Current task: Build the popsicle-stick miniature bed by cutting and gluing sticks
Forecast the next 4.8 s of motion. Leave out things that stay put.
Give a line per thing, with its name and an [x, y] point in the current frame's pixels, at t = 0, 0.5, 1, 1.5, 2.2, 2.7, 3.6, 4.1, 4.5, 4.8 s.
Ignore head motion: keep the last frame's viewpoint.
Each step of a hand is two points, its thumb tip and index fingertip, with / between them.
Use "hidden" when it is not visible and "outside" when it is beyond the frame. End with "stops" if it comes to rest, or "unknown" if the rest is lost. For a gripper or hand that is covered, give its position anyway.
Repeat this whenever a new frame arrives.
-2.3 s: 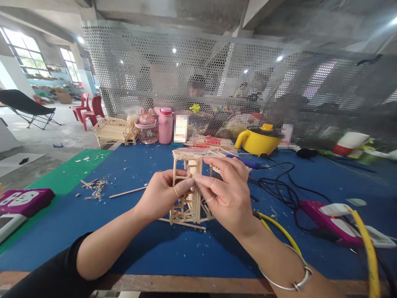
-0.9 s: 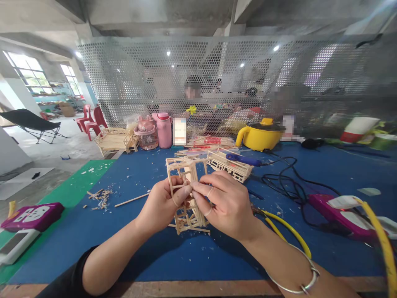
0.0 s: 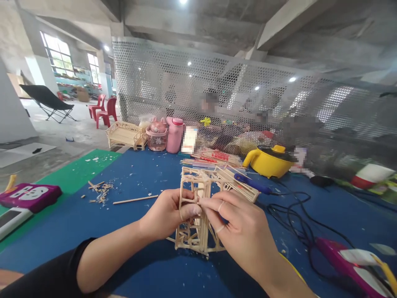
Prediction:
miniature wooden stick bed: [197, 211] [194, 212] [196, 212] [198, 211] [196, 212] [200, 212] [202, 213] [204, 215] stops
left hand: [205, 209]/[201, 211] [204, 208]/[209, 203] [202, 204]/[204, 208] [206, 212]/[207, 211] [203, 204]/[203, 214] [204, 206]/[203, 216] [208, 215]/[212, 215] [207, 213]/[205, 223] [205, 213]/[209, 220] [206, 212]/[206, 217]
right hand: [207, 205]/[200, 202] [208, 200]/[200, 198] [211, 206]/[204, 199] [209, 208]/[203, 202] [211, 207]/[202, 201] [212, 209]/[215, 203] [218, 206]/[213, 208] [208, 210]/[209, 203] stops

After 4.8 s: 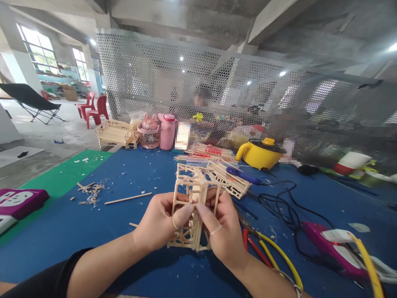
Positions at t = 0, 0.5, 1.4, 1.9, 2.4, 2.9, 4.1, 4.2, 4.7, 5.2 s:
miniature wooden stick bed: [195, 208] [196, 205] [190, 197] stops
blue hot glue gun: [244, 175] [244, 175] [238, 172] [259, 162] [241, 189] [239, 189] [234, 191] [234, 193] [271, 170] [239, 170]
left hand: [196, 205]/[196, 209] [200, 211]/[203, 205] [194, 198]/[192, 194] [190, 194]/[191, 197] [191, 195]/[193, 198] stops
right hand: [200, 202]/[200, 196] [204, 196]/[204, 193] [228, 181]/[231, 169] [247, 172]/[249, 185] [236, 202]/[223, 184] [234, 200]/[222, 185] [227, 204]/[214, 188] [227, 205]/[214, 188] [258, 177]/[250, 172] [237, 174]/[236, 167]

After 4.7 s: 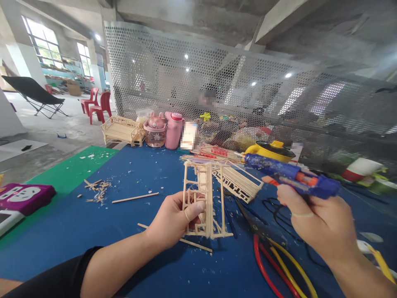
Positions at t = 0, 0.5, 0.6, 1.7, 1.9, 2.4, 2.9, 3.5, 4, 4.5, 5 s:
miniature wooden stick bed: [203, 199] [204, 200] [204, 201] [185, 178] [189, 182] [193, 182] [197, 188] [193, 187] [195, 188] [190, 188] [194, 188]
blue hot glue gun: [294, 177] [249, 173] [248, 174] [257, 181] stops
left hand: [209, 201]/[205, 203] [209, 202]/[205, 204] [209, 202]/[205, 205] [187, 179]/[187, 180] [191, 184]/[191, 185] [188, 190]/[180, 194] [201, 197]/[211, 181] [199, 195]/[210, 176] [199, 197]/[215, 175] unknown
right hand: [279, 184]/[268, 177] [248, 177]/[246, 170] [246, 177]/[243, 170] [201, 222]/[197, 230] [210, 230]/[204, 236] [242, 189]/[234, 183] [219, 213]/[213, 188] [217, 215]/[212, 189] [217, 216]/[213, 188] [221, 209]/[218, 187] [225, 200]/[220, 172]

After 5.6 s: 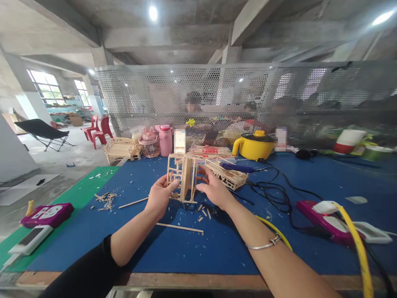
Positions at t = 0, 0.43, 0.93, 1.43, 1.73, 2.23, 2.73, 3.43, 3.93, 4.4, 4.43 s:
miniature wooden stick bed: [184, 178] [185, 179] [185, 178] [184, 179] [183, 179] [183, 179] [183, 178] [201, 181] [187, 180] [178, 182] [178, 181]
left hand: [180, 179]/[179, 174] [181, 189]/[180, 174] [167, 168]/[169, 172] [180, 184]/[172, 169] [180, 181]/[166, 162] [180, 180]/[165, 162] [173, 179]/[159, 160] [180, 181]/[155, 161] [179, 178]/[181, 174] [173, 176]/[177, 176] [174, 176]/[177, 177]
right hand: [197, 186]/[196, 166] [190, 184]/[188, 178] [190, 183]/[190, 179] [188, 187]/[188, 183] [188, 187]/[189, 184] [188, 187]/[190, 186] [188, 187]/[191, 186] [204, 176]/[207, 168] [196, 177]/[193, 173] [194, 184]/[191, 174] [196, 182]/[193, 174]

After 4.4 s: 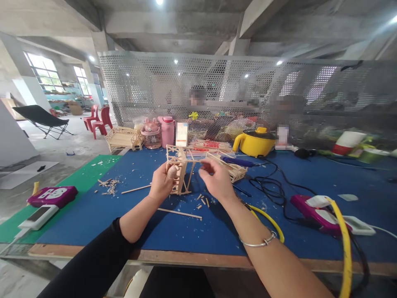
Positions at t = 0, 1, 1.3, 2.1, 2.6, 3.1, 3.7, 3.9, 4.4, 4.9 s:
left hand: [177, 165]/[180, 166] [181, 165]/[182, 165] [179, 162]/[183, 164] [169, 158]/[174, 155] [176, 163]/[174, 159] [177, 164]/[176, 160] [182, 164]/[179, 161] [182, 164]/[180, 161] [184, 167]/[177, 159] [183, 165]/[177, 158]
right hand: [198, 171]/[195, 164] [184, 166]/[182, 172] [188, 164]/[186, 167] [180, 164]/[182, 170] [178, 165]/[180, 170] [181, 165]/[179, 165] [186, 166]/[195, 154] stops

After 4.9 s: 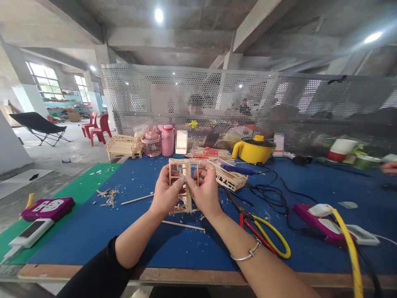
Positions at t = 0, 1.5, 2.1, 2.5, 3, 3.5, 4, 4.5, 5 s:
miniature wooden stick bed: [185, 187] [181, 184] [180, 184] [184, 172] [185, 180] [183, 181] [183, 179] [181, 178] [185, 179]
left hand: [186, 176]/[179, 168] [165, 163]/[170, 168] [163, 165]/[170, 172] [180, 159]/[180, 159] [194, 158]/[195, 156] [165, 171]/[164, 163] [170, 172]/[171, 169] [168, 171]/[168, 170] [172, 173]/[172, 170]
right hand: [187, 176]/[198, 165] [218, 165]/[215, 161] [207, 169]/[206, 162] [206, 172]/[200, 164] [203, 192]/[200, 188] [208, 187]/[204, 170] [203, 183]/[200, 168] [208, 180]/[203, 169] [212, 207]/[205, 209]

